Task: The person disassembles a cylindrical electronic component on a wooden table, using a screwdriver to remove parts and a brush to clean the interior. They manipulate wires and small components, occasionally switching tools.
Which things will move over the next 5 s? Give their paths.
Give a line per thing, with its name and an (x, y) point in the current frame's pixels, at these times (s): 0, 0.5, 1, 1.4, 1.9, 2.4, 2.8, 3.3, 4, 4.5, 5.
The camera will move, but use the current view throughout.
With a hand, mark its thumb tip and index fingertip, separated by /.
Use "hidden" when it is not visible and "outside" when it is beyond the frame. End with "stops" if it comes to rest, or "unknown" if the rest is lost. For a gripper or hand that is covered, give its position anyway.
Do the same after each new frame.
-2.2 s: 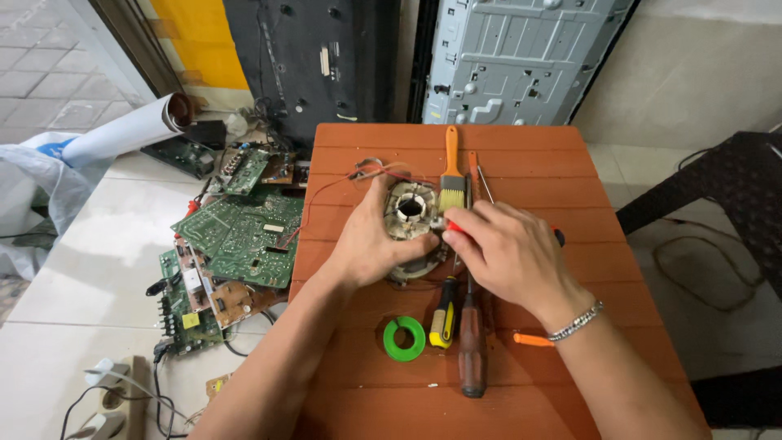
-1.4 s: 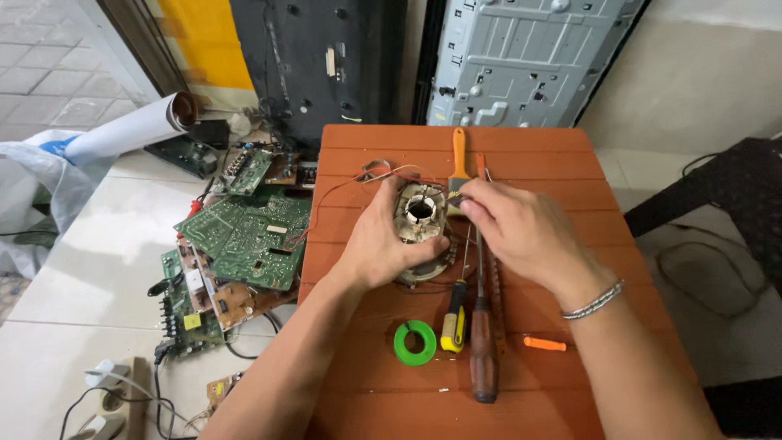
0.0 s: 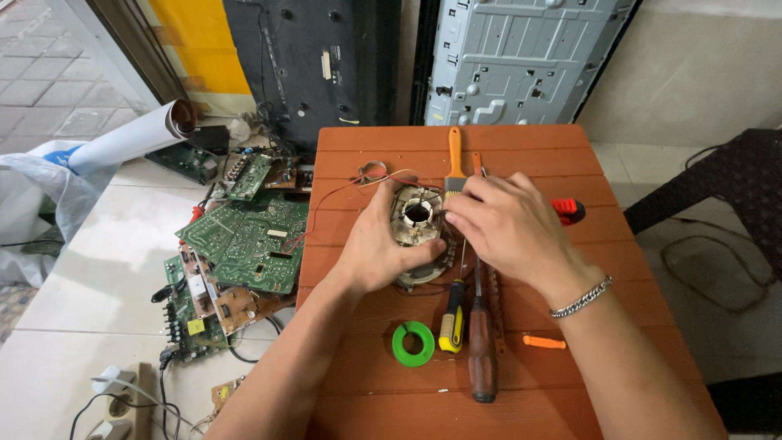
red and black utility knife: (523, 211) (522, 209) (524, 217) (523, 226) (523, 233) (517, 246) (522, 237) (517, 243) (518, 247) (516, 249) (519, 240)
right hand: (452, 218)/(455, 216) (452, 217)/(456, 214) (450, 224)/(453, 222) (448, 223)/(457, 226) (447, 210)/(453, 218) (449, 220)/(453, 232) (447, 211)/(457, 224) (451, 218)/(451, 231) (447, 220)/(454, 235) (450, 217)/(451, 229) (452, 209)/(455, 219)

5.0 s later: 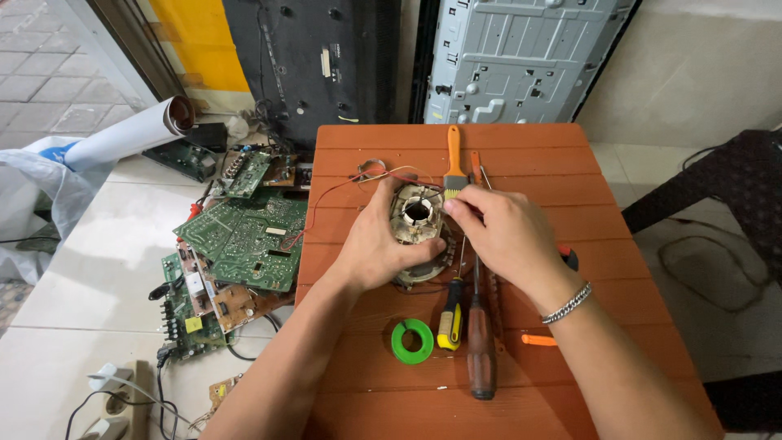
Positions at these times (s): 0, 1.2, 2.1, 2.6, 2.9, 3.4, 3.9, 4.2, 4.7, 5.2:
red and black utility knife: (518, 237) (522, 224) (512, 240) (508, 244) (507, 247) (513, 246) (506, 244) (501, 243) (512, 234) (513, 230)
right hand: (452, 206)/(454, 216) (442, 216)/(452, 218) (447, 209)/(447, 216) (451, 219)/(451, 234) (445, 215)/(447, 227) (448, 212)/(454, 226) (452, 218)/(450, 231) (460, 218)/(455, 224) (456, 226)/(455, 227) (451, 217)/(452, 221)

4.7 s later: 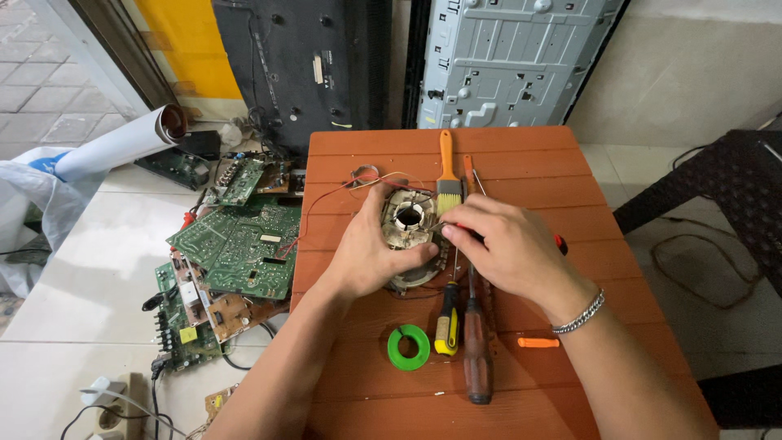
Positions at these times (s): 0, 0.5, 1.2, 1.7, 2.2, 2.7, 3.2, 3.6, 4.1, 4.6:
red and black utility knife: (505, 237) (528, 245) (475, 240) (480, 245) (482, 238) (492, 242) (532, 242) (543, 237) (550, 224) (532, 264)
right hand: (449, 230)/(448, 232) (444, 222)/(446, 225) (436, 221)/(442, 220) (436, 222)/(442, 225) (437, 223)/(443, 225) (440, 217)/(446, 221) (440, 217)/(446, 217) (436, 222)/(445, 222) (513, 195)/(522, 186) (482, 222)/(481, 215)

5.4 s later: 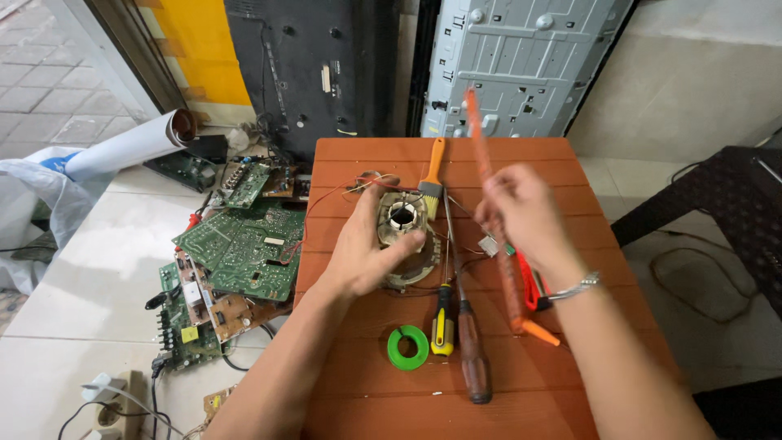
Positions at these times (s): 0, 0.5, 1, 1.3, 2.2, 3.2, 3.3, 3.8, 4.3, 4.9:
cream cylindrical deflection yoke with wires: (407, 236) (405, 238) (406, 237) (406, 238) (402, 234) (400, 235) (405, 233) (397, 227) (388, 221) (405, 257)
long orange hacksaw blade: (492, 208) (487, 223) (447, 242) (457, 246) (467, 277) (472, 297) (476, 296) (472, 289) (479, 281) (488, 291)
left hand: (425, 237)/(397, 179) (382, 212)/(393, 175) (386, 198)/(393, 170) (385, 196)/(387, 169) (419, 218)/(384, 176) (440, 244)/(392, 177) (445, 252)/(397, 179) (436, 246)/(374, 166) (418, 229)/(368, 171) (432, 276)/(386, 203)
right hand: (489, 184)/(488, 188) (471, 222)/(455, 213) (430, 239)/(426, 231) (438, 242)/(436, 236) (447, 240)/(441, 219) (443, 248)/(428, 229) (447, 249)/(432, 229) (441, 248)/(434, 228) (442, 272)/(440, 225) (464, 283)/(446, 231)

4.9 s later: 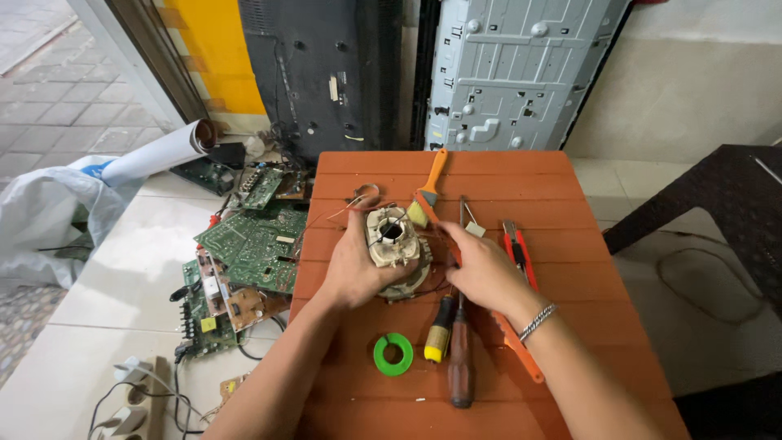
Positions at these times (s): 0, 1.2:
cream cylindrical deflection yoke with wires: (396, 248) (395, 202)
long orange hacksaw blade: (472, 279) (471, 251)
left hand: (419, 265)/(379, 199) (421, 203)/(357, 170)
right hand: (452, 272)/(436, 225) (463, 236)/(450, 205)

